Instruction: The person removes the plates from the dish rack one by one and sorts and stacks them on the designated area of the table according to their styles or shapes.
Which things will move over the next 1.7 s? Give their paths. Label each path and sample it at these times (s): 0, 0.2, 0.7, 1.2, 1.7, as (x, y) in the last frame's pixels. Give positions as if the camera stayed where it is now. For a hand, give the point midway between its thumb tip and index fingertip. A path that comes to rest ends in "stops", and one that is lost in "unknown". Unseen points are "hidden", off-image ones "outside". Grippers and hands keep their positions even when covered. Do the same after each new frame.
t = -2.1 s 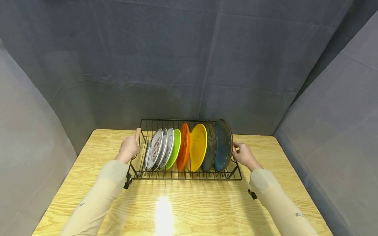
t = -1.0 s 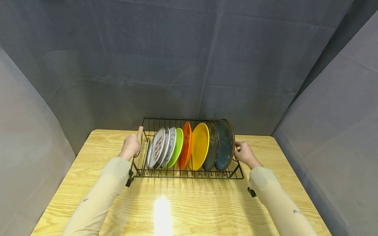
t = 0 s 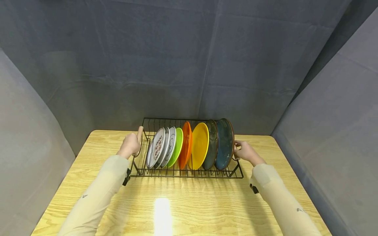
right hand: (238, 144) (239, 137) (239, 124) (235, 130) unknown

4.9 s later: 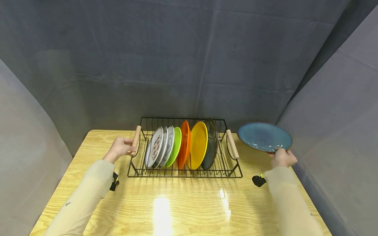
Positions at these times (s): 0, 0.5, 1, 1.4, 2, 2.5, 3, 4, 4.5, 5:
dark blue floral plate: (265, 137) (260, 147) (257, 151) (256, 153) stops
right hand: (281, 147) (274, 157) (271, 161) (270, 163) (270, 164) (271, 165) (268, 166) (270, 162) (272, 135) (241, 122)

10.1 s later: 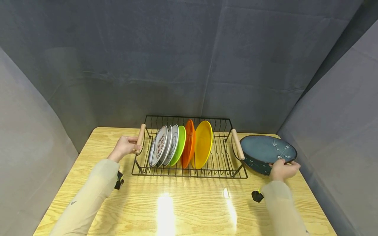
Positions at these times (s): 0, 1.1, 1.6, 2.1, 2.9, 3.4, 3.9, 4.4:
dark blue floral plate: (268, 149) (266, 154) (265, 156) (265, 156) (263, 156) (263, 156) (260, 156) (260, 156)
right hand: (289, 159) (283, 168) (287, 173) (286, 173) (279, 171) (280, 171) (287, 160) (263, 126)

